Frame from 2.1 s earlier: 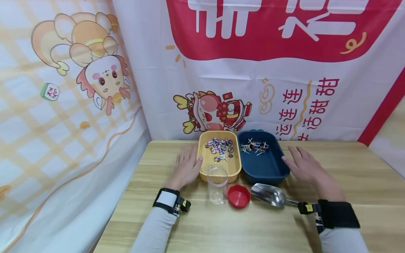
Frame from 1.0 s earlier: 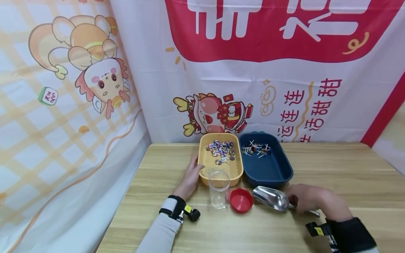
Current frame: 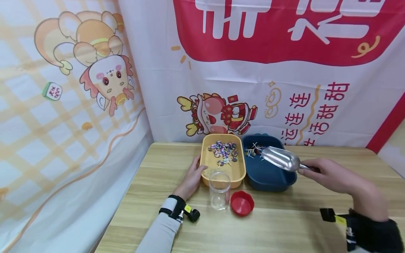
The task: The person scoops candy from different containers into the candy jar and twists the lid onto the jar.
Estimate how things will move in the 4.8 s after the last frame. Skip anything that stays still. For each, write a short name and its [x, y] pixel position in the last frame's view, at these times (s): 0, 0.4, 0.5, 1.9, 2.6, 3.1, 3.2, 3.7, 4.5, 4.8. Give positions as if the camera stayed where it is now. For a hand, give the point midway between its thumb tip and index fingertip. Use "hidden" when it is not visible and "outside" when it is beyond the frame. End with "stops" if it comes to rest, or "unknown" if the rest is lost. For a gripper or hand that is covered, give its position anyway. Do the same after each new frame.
metal scoop: [285, 160] [275, 157] [271, 160] [258, 157] [256, 154] [257, 146] [259, 146] [254, 160] [253, 176] [254, 175]
right hand: [293, 173] [282, 166] [279, 167] [266, 163] [263, 163] [265, 157] [265, 156] [267, 166] [267, 176] [268, 175]

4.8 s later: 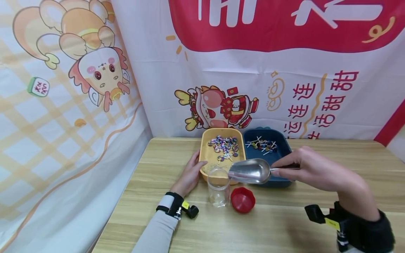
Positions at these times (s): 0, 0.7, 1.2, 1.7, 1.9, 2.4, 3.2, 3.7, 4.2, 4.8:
metal scoop: [254, 171] [288, 163] [280, 157] [265, 155] [264, 153] [261, 152] [258, 150] [258, 149] [257, 149] [257, 146]
right hand: [268, 172] [295, 167] [284, 162] [271, 159] [269, 160] [265, 160] stops

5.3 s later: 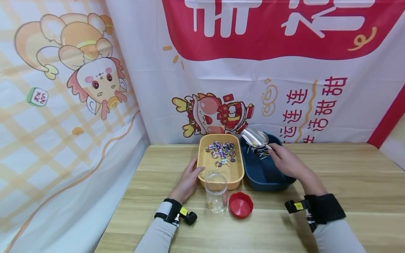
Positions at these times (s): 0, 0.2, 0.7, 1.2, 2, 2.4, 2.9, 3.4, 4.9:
metal scoop: [256, 138] [259, 139] [253, 158] [249, 174] [251, 175] [252, 173] [287, 158] [279, 167] [257, 156]
right hand: [263, 149] [267, 147] [267, 162] [263, 174] [265, 174] [267, 172] [296, 162] [284, 170] [263, 163]

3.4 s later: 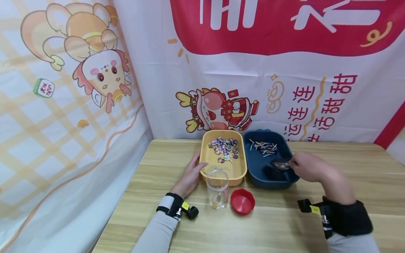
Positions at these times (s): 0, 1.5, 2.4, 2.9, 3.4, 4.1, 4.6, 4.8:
metal scoop: [282, 165] [260, 153] [259, 152] [258, 151] [259, 148] [263, 142] [252, 152] [250, 166]
right hand: [287, 168] [266, 161] [266, 162] [266, 161] [266, 158] [272, 150] [267, 158] [265, 168]

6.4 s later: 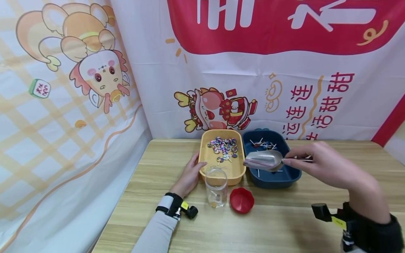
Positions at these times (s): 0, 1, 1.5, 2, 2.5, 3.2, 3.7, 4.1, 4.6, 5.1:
metal scoop: [268, 161] [264, 165] [258, 154] [257, 150] [259, 150] [261, 150] [262, 147] [257, 149] [257, 144] [261, 134]
right hand: [280, 162] [273, 166] [266, 161] [263, 162] [263, 160] [263, 159] [264, 157] [261, 157] [262, 154] [267, 143]

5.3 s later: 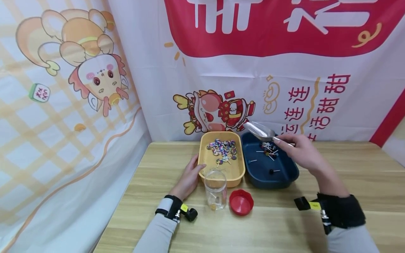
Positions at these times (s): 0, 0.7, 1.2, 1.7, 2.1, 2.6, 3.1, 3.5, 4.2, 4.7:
metal scoop: [262, 132] [246, 173] [247, 172] [248, 169] [264, 160] [286, 173] [277, 166] [278, 165] [264, 154] [255, 150]
right hand: [270, 141] [260, 172] [260, 173] [262, 170] [277, 163] [288, 174] [283, 168] [284, 167] [270, 160] [262, 160]

